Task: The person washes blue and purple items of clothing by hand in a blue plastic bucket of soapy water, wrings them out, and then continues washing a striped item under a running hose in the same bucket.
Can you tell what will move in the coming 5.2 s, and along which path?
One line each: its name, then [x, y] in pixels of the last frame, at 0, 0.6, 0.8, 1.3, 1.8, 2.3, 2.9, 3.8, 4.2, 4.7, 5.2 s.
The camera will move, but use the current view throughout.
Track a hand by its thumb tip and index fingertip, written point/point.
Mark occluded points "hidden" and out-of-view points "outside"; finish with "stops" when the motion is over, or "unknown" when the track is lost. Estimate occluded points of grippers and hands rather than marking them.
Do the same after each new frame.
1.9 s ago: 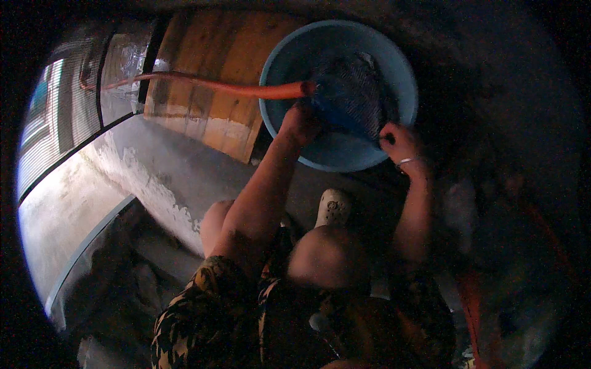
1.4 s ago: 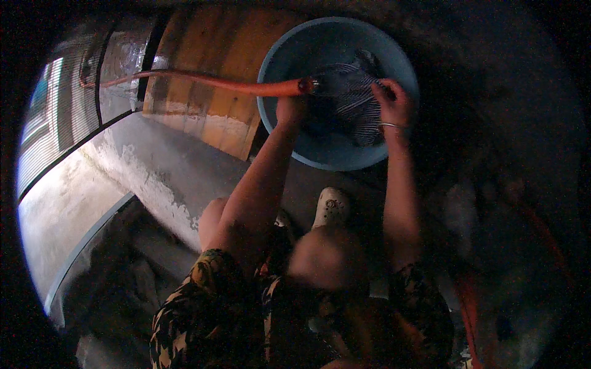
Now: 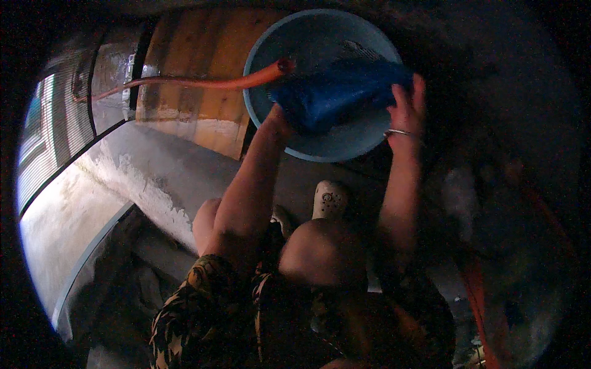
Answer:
blue cloth: [337, 94] [320, 109] [334, 103] [317, 104] [324, 94] [328, 79] [324, 70] [316, 86] [342, 86] [325, 87] [337, 82]
left hand: [294, 80]/[312, 78] [304, 83]/[332, 87] [306, 82]/[336, 89] [294, 88]/[324, 85] [297, 73]/[330, 62] [306, 82]/[316, 83] [291, 64]/[317, 69] [306, 61]/[320, 62] [286, 55]/[303, 60] [306, 72]/[323, 74] [317, 72]/[331, 73]
right hand: [392, 86]/[407, 74] [367, 90]/[375, 89] [379, 82]/[390, 71] [411, 96]/[413, 83] [387, 72]/[380, 59] [353, 68]/[357, 58] [337, 69]/[339, 48] [333, 58]/[334, 59] [378, 57]/[370, 59] [356, 81]/[357, 72] [372, 67]/[361, 63]

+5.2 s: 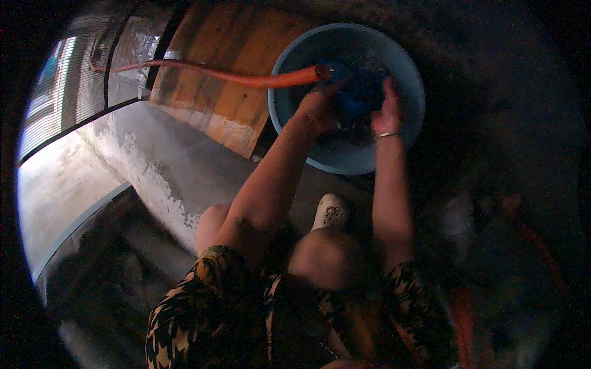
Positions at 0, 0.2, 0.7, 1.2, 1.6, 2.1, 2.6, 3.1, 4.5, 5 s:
blue cloth: [356, 92] [349, 88] [340, 83] [333, 85] [313, 81] [344, 139] stops
striped garment: hidden hidden hidden hidden hidden [368, 105] [357, 82] [344, 79] [353, 81] [350, 87]
left hand: [338, 79]/[350, 83] [322, 78]/[327, 79] [319, 76]/[334, 79] [318, 75]/[333, 81] [328, 79]/[337, 80] [342, 58]/[361, 66] [315, 66]/[338, 75] [331, 80]/[341, 80] [344, 102]/[360, 89] [312, 71]/[335, 69]
right hand: [389, 82]/[377, 78] [392, 81]/[386, 78] [365, 79]/[367, 68] [325, 103]/[338, 88] [319, 80]/[330, 70] [371, 91]/[375, 83] [342, 101]/[354, 79] [326, 85]/[338, 82] [362, 101]/[371, 75] [366, 106]/[370, 83]

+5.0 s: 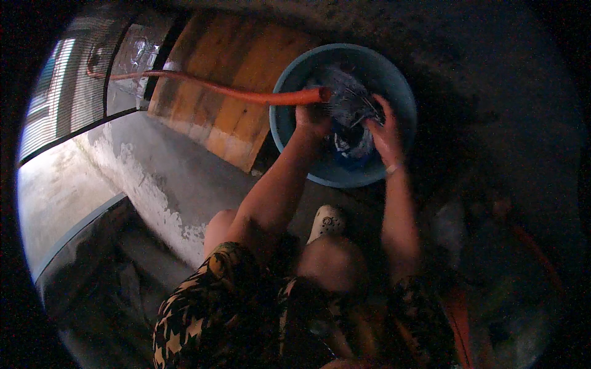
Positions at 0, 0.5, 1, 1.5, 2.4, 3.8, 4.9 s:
striped garment: [349, 103] [331, 94] [345, 100] [349, 117] [358, 121] [329, 135] [375, 106]
left hand: [314, 88]/[335, 86] [325, 94]/[335, 96] [334, 90]/[344, 93] [328, 96]/[341, 99] [338, 93]/[351, 101] [324, 100]/[329, 101] [315, 96]/[318, 94]
right hand: [365, 122]/[369, 101] [326, 99]/[329, 95] [350, 110]/[351, 107] [325, 139]/[325, 117] [351, 111]/[353, 93] [318, 131]/[322, 119] [331, 116]/[341, 92]

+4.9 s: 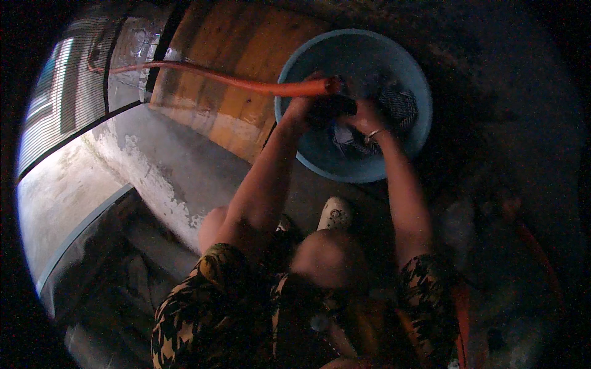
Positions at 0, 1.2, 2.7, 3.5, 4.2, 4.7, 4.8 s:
striped garment: [392, 109] [392, 109] [392, 109] [367, 131] [386, 159] [399, 159] [408, 152]
purple gloves: [332, 106] [346, 98] [345, 107] [333, 116] [340, 147] [367, 145] [373, 143]
left hand: [329, 87]/[332, 84] [327, 87]/[340, 89] [347, 92]/[362, 98] [326, 104]/[327, 99] [360, 133]/[368, 123] [378, 129]/[387, 126] [382, 120]/[387, 113]
right hand: [345, 108]/[357, 82] [332, 89]/[336, 93] [356, 96]/[357, 92] [361, 120]/[370, 93] [397, 134]/[403, 114] [404, 136]/[415, 117] [414, 131]/[426, 113]

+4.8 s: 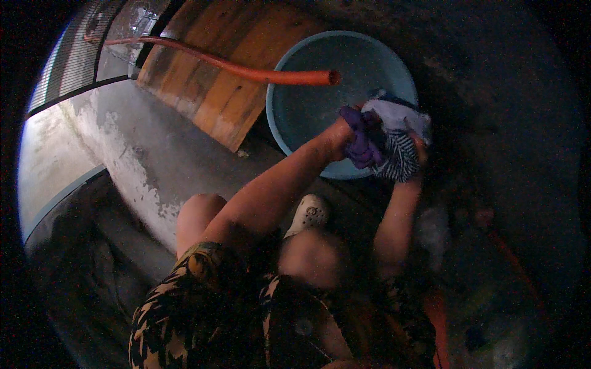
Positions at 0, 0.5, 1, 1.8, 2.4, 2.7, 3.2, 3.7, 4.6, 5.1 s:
blue plastic basin: [343, 104] [343, 104] [343, 104] [352, 111] [363, 110] [373, 103] [373, 108] [366, 102] [352, 118] [352, 118]
striped garment: [397, 148] [384, 149] [398, 156] [358, 115] [353, 98] [333, 92] [331, 95] [307, 87] [324, 126] [355, 117]
purple gloves: [362, 138] [360, 135] [370, 148] [311, 115] [304, 98] [277, 84] [276, 84] [252, 82] [290, 116] [236, 130]
left hand: [374, 116]/[377, 112] [384, 115]/[393, 114] [386, 127]/[393, 124] [326, 78]/[351, 83] [305, 63]/[327, 65] [284, 44]/[321, 51] [281, 43]/[316, 54] [266, 38]/[297, 43] [304, 78]/[317, 89] [274, 84]/[263, 66]
right hand: [402, 131]/[414, 116] [402, 134]/[420, 127] [404, 142]/[404, 124] [402, 128]/[408, 122] [384, 121]/[398, 111] [383, 123]/[397, 113] [379, 126]/[390, 120] [376, 120]/[387, 113] [356, 131]/[372, 107] [375, 122]/[384, 112]

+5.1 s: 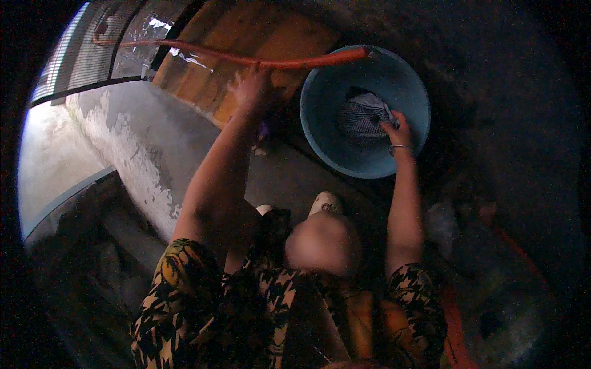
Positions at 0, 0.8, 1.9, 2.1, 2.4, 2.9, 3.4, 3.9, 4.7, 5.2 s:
striped garment: [365, 116] [367, 129] [415, 128] [425, 146] [448, 152] [383, 125] [379, 118] [371, 106] [370, 113] [354, 107]
orange hose: [249, 61] [258, 75] [251, 80] stops
left hand: [288, 83]/[276, 66] [339, 101]/[343, 85] [428, 121]/[436, 104] [416, 111]/[425, 92] [424, 150]/[424, 119] [359, 113]/[364, 114] [352, 117]/[336, 102] [352, 123]/[332, 113] [360, 98]/[385, 108] [345, 107]/[359, 113]
right hand: [384, 121]/[393, 111] [380, 119]/[391, 107] [432, 153]/[433, 138] [470, 147]/[458, 134] [497, 145]/[479, 130] [412, 135]/[417, 129] [447, 122]/[442, 129] [392, 128]/[389, 122] [404, 121]/[412, 114] [369, 99]/[378, 89]

